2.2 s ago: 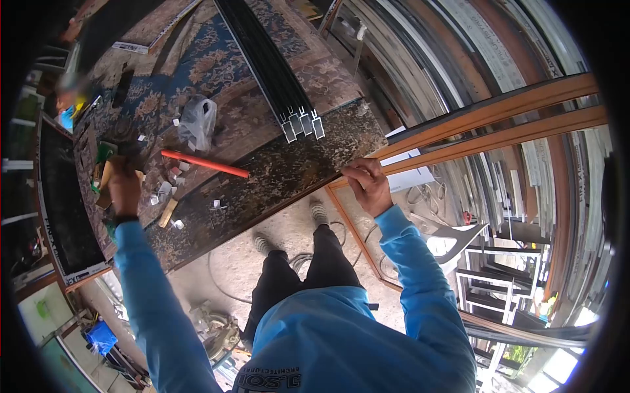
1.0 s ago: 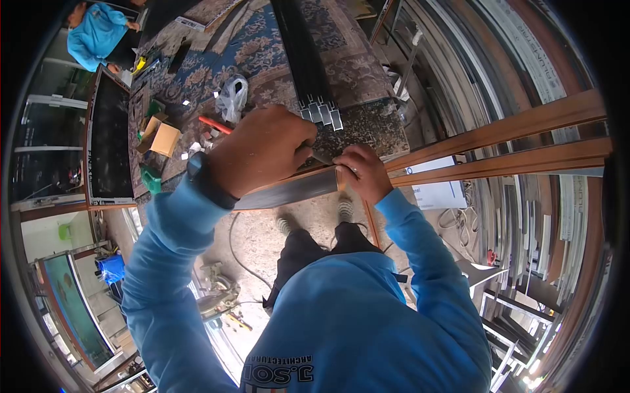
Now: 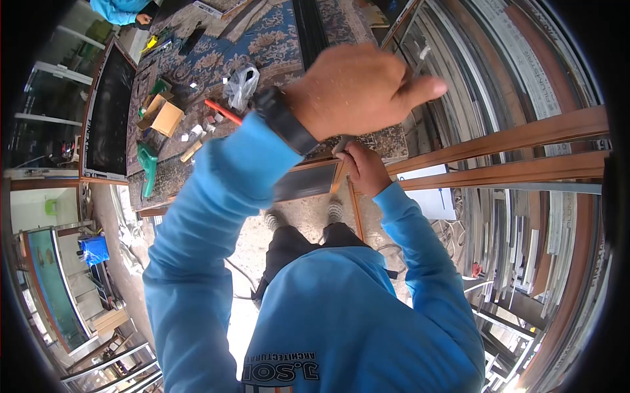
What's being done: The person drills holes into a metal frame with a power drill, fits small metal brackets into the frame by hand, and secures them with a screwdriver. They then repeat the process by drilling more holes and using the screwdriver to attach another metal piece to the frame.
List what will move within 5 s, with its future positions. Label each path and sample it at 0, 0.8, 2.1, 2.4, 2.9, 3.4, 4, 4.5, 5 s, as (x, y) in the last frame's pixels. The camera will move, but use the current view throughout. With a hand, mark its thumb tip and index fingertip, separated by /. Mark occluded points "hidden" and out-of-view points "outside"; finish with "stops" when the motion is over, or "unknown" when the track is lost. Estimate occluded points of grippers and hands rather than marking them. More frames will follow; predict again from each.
black and yellow screwdriver: (344, 143) (367, 123) (374, 130) (361, 132) (356, 136) (353, 137) (359, 130) (368, 114) (364, 107)
brown aluminum mesh screen frame: (288, 184) (287, 182) (268, 189) (269, 189) (269, 189) (269, 191) (270, 193) (270, 188) (269, 187)
left hand: (439, 100)/(382, 105) (332, 97)/(326, 96) (346, 189)/(328, 159) (346, 190)/(328, 159) (348, 190)/(330, 160) (345, 192)/(332, 165) (341, 186)/(322, 158) (328, 167)/(324, 151) (325, 156)/(325, 149)
right hand: (341, 154)/(341, 150) (345, 150)/(342, 146) (352, 151)/(351, 145) (345, 152)/(350, 145) (345, 153)/(347, 146) (343, 153)/(346, 146) (349, 152)/(352, 145) (350, 145)/(353, 139) (351, 147)/(351, 140)

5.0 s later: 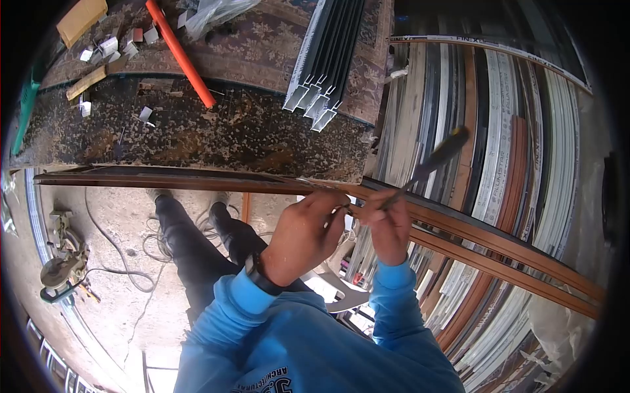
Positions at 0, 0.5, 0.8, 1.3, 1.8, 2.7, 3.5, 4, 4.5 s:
black and yellow screwdriver: (417, 176) (403, 172) (399, 189) (382, 213) (375, 191) (385, 194) (365, 153) (354, 150) (342, 147)
brown aluminum mesh screen frame: (197, 179) (197, 179) (197, 179) (197, 179) (197, 179) (197, 179) (197, 179) (181, 190) (177, 191)
small dark metal bracket: (351, 210) (347, 219) (345, 226) (349, 221) (344, 223) (336, 222) (342, 200) hidden hidden
left hand: (339, 208)/(343, 199) (343, 226)/(349, 206) (338, 227)/(343, 213) (336, 227)/(339, 221) (328, 220)/(330, 211) (322, 223)/(320, 219) (210, 236)/(204, 230) (158, 209)/(152, 202) (163, 210)/(161, 200)
right hand: (373, 209)/(375, 197) (356, 212)/(355, 203) (354, 225)/(355, 216) (346, 227)/(352, 220) (344, 219)/(347, 213) (346, 233)/(348, 224) (347, 200)/(346, 203) (340, 197)/(340, 201) (331, 196)/(331, 197)

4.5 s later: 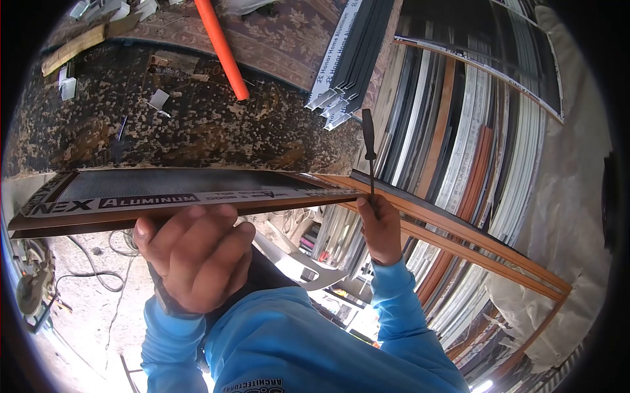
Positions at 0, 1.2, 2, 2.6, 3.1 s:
black and yellow screwdriver: (370, 157) (370, 175) (383, 166) (380, 166) (377, 170)
left hand: (232, 236)/(245, 230) (232, 227)/(246, 225) (237, 222)/(250, 217) stops

